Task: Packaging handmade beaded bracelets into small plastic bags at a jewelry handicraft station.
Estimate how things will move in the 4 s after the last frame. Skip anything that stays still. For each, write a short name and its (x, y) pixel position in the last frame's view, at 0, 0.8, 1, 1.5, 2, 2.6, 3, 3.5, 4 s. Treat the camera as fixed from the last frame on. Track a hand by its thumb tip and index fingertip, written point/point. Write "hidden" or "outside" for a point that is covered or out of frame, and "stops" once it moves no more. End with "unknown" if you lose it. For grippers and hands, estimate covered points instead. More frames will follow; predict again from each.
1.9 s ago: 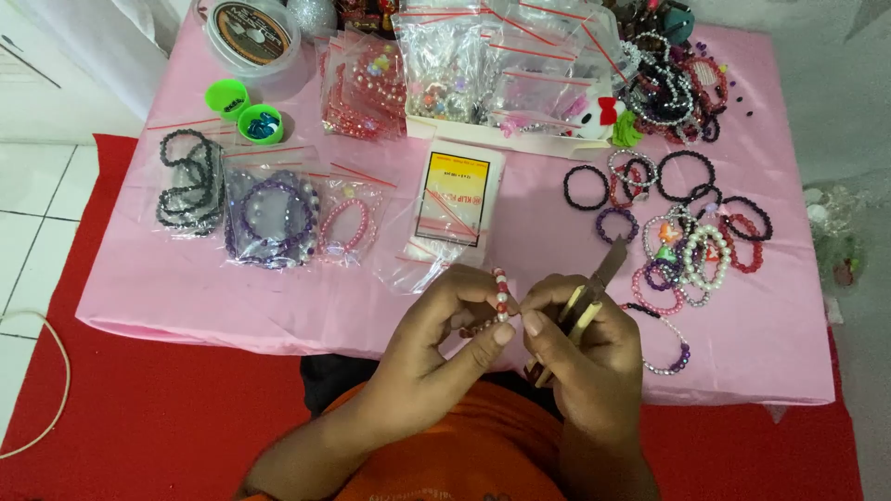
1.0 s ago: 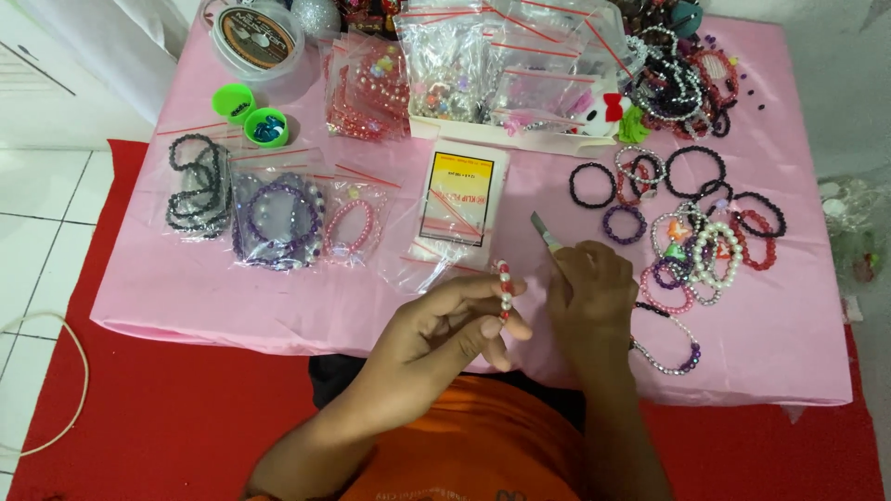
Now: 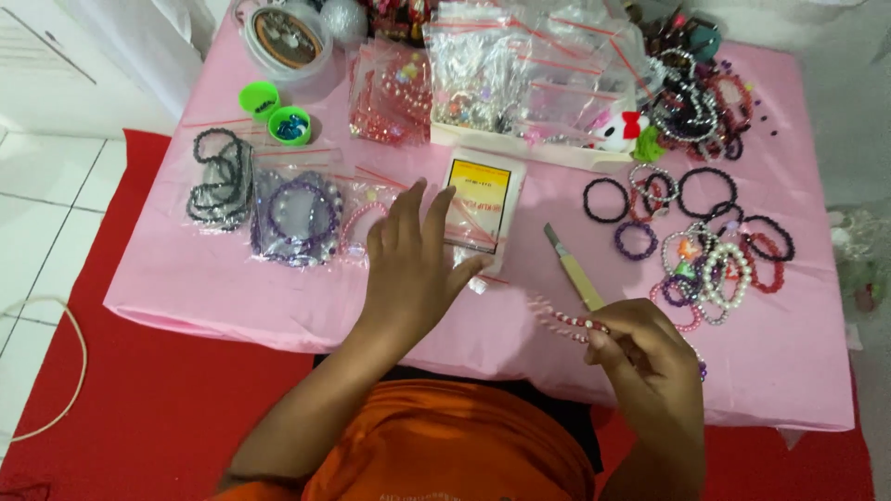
red and white beaded bracelet: (568, 321) (667, 167) (614, 194) (590, 232) (557, 293) (554, 293) (596, 289) (623, 267) (636, 249)
small clear zip bag: (464, 239) (514, 241) (520, 240) (525, 259) (501, 317) (512, 335) (530, 333) (549, 384) (554, 377)
left hand: (486, 260)/(445, 193) (524, 269)/(494, 208) (536, 269)/(491, 203) (544, 284)/(502, 216) (520, 359)/(463, 237) (505, 332)/(517, 297) (515, 330)/(538, 317) (518, 448)/(549, 360) (545, 397)/(529, 342)
right hand: (595, 334)/(581, 325) (774, 136)/(771, 126) (693, 162)/(697, 151) (672, 212)/(667, 185) (607, 278)/(605, 258) (601, 259)/(592, 239) (627, 245)/(588, 235) (687, 240)/(656, 221) (680, 232)/(650, 210)

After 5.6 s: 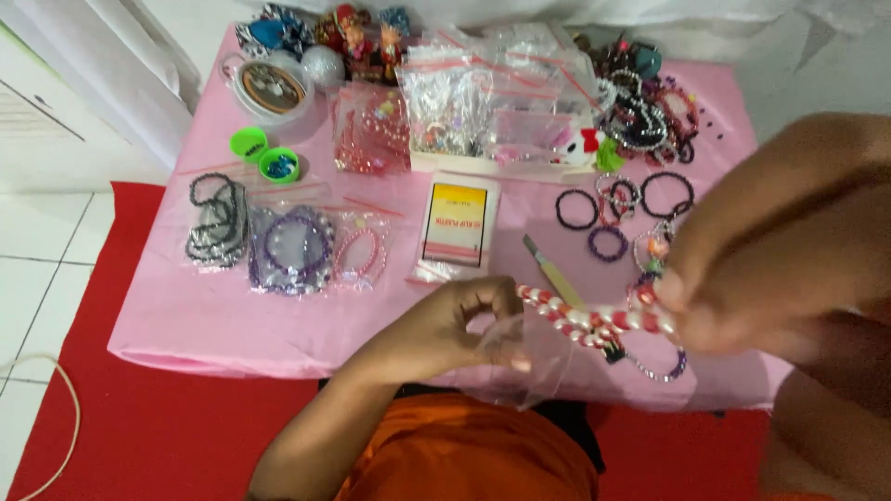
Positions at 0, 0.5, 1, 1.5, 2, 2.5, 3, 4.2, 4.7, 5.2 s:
red and white beaded bracelet: hidden hidden (545, 277) (526, 308) (507, 311) (499, 311) (513, 313) (512, 330) (509, 328) (495, 318)
small clear zip bag: (515, 359) (510, 369) (538, 337) (518, 327) (503, 318) (494, 311) (501, 303) (510, 320) (509, 318) (500, 311)
left hand: (528, 369)/(498, 342) (525, 374)/(493, 345) (516, 318)/(537, 300) (510, 311)/(525, 303) (490, 284)/(503, 281) (482, 277)/(502, 269) (509, 325)/(511, 290) (511, 337)/(510, 311) (460, 288)/(458, 284) (486, 297)/(480, 296)

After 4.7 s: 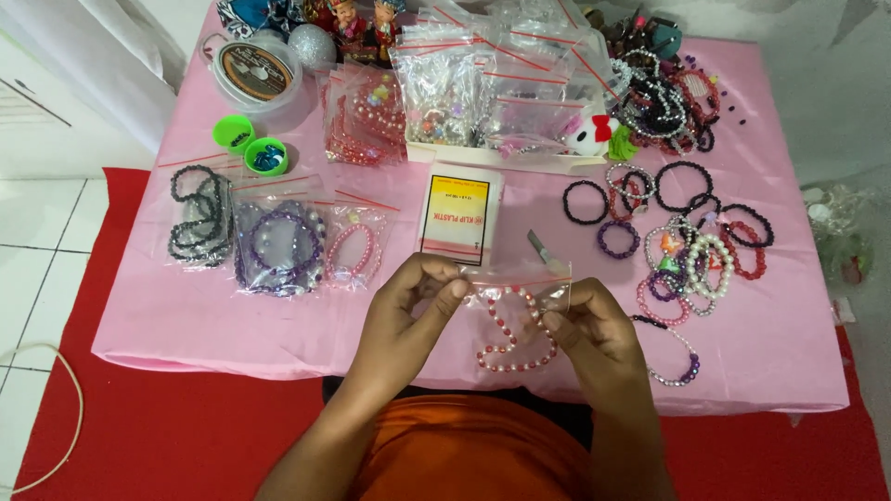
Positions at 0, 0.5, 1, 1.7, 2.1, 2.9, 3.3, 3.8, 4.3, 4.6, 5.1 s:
red and white beaded bracelet: (515, 331) (500, 319) (498, 336) (495, 364) (493, 372) (453, 363) (465, 348) (494, 325) (524, 276) (498, 291) (501, 297)
small clear zip bag: (515, 320) (505, 311) (498, 329) (495, 354) (495, 362) (458, 352) (471, 342) (500, 322) (515, 268) (487, 280) (511, 292)
left hand: (462, 288)/(460, 282) (491, 295)/(484, 293) (493, 301)/(490, 298) (493, 326)/(489, 326) (492, 338)/(487, 340) (437, 331)/(433, 330) (449, 321)/(445, 323) (461, 297)/(458, 293) (493, 297)/(501, 267) (501, 301)/(503, 287) (496, 299)/(493, 287)
right hand: (548, 318)/(549, 313) (526, 303)/(544, 266) (500, 303)/(499, 302) (505, 336)/(505, 329) (513, 355)/(513, 350) (497, 366)/(499, 366) (509, 357)/(509, 359) (558, 339)/(550, 319) (544, 307)/(532, 298) (520, 314)/(523, 319) (528, 311)/(534, 312)

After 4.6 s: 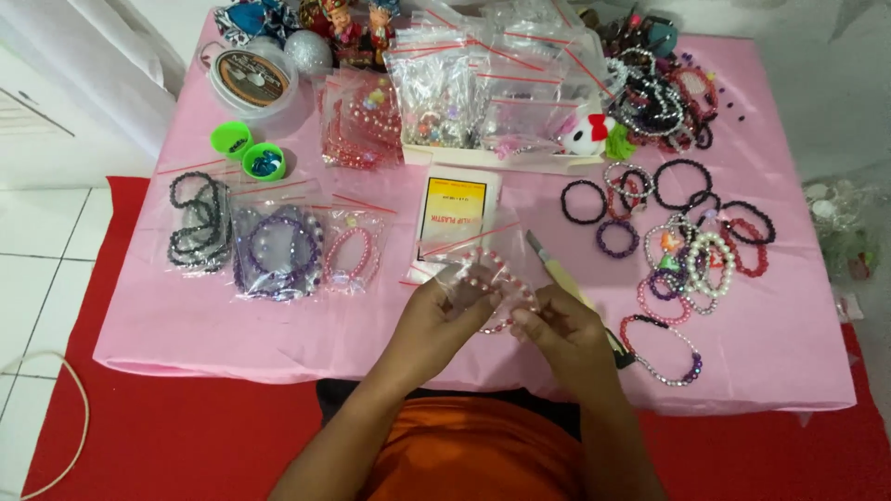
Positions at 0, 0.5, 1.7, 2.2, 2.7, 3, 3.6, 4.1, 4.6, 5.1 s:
red and white beaded bracelet: (496, 289) (499, 297) (345, 78) (367, 56) (375, 123) (375, 139) (382, 115) stops
small clear zip bag: (484, 278) (509, 292) (349, 71) (360, 45) (373, 109) (374, 129) (379, 107) stops
bagged purple bead bracelet: (280, 245) (280, 245) (280, 245) (280, 245) (280, 245) (280, 245) (280, 245) (273, 248) (267, 251) (260, 256)
left hand: (499, 299)/(500, 285) (493, 297)/(490, 285) (320, 84)/(318, 64) (340, 44)/(338, 48) (353, 102)/(345, 100) (360, 118)/(354, 98) (380, 131)/(364, 97) (359, 193)/(340, 140) (308, 290)/(303, 237) (262, 265)/(271, 225)
right hand: (518, 313)/(522, 317) (527, 309)/(533, 310) (531, 304)/(519, 312) (522, 306)/(517, 317) (514, 305)/(507, 313) stops

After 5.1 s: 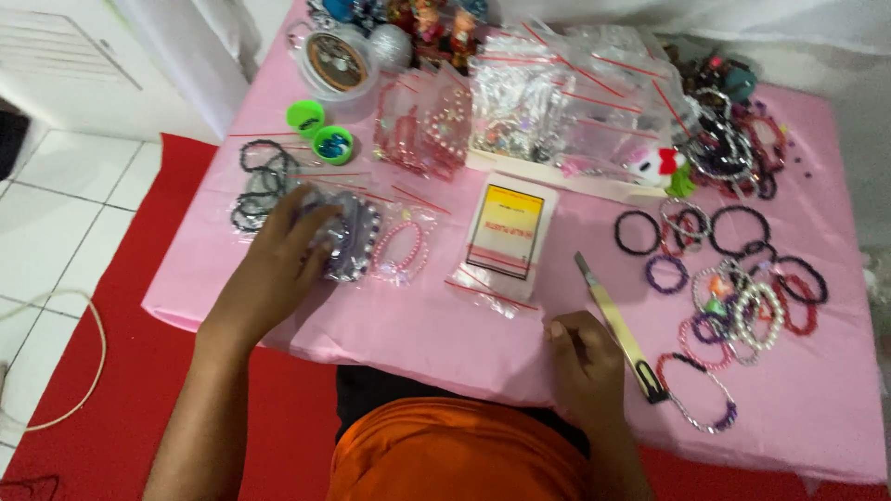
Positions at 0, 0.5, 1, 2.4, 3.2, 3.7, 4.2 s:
small clear zip bag: hidden hidden (518, 299) (548, 323) (538, 371) (555, 369) (532, 358)
left hand: (325, 245)/(339, 209) (493, 305)/(510, 277) (510, 298)/(509, 278) (497, 330)/(524, 286) (551, 373)/(536, 372) (536, 373)/(512, 391) (516, 348)/(490, 377)
right hand: (558, 326)/(549, 335) (579, 321)/(561, 332) (547, 326)/(540, 311) (618, 322)/(621, 321) (533, 374)/(546, 396) (573, 364)/(588, 376) (545, 375)/(519, 352)

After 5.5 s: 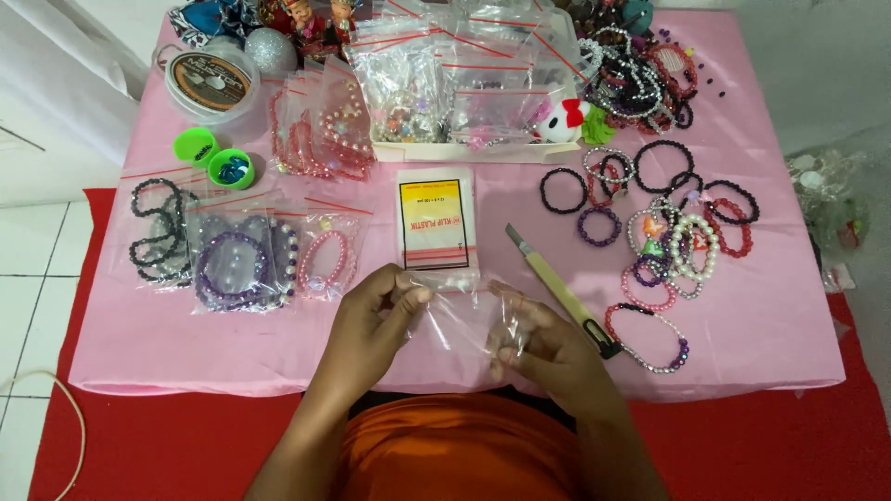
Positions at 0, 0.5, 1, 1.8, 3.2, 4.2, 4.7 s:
cream-handled utility knife: (560, 289) (560, 289) (560, 289) (560, 289) (544, 260) stops
small clear zip bag: (462, 323) (467, 319) (442, 226) stops
white pearl bracelet: (695, 248) (695, 248) (695, 248) (739, 247) (503, 323) (515, 354) (519, 354)
left hand: (425, 289)/(412, 312) (436, 305)/(433, 314) (415, 248)/(366, 199) (420, 290)/(399, 263) (479, 322)/(491, 308) (491, 342)/(511, 303) (499, 349)/(510, 337)
right hand: (500, 351)/(510, 342) (504, 365)/(493, 301) (752, 246)/(755, 252) (764, 243)/(764, 224) (530, 273)/(560, 264) (538, 336)/(518, 337) (534, 343)/(519, 350)

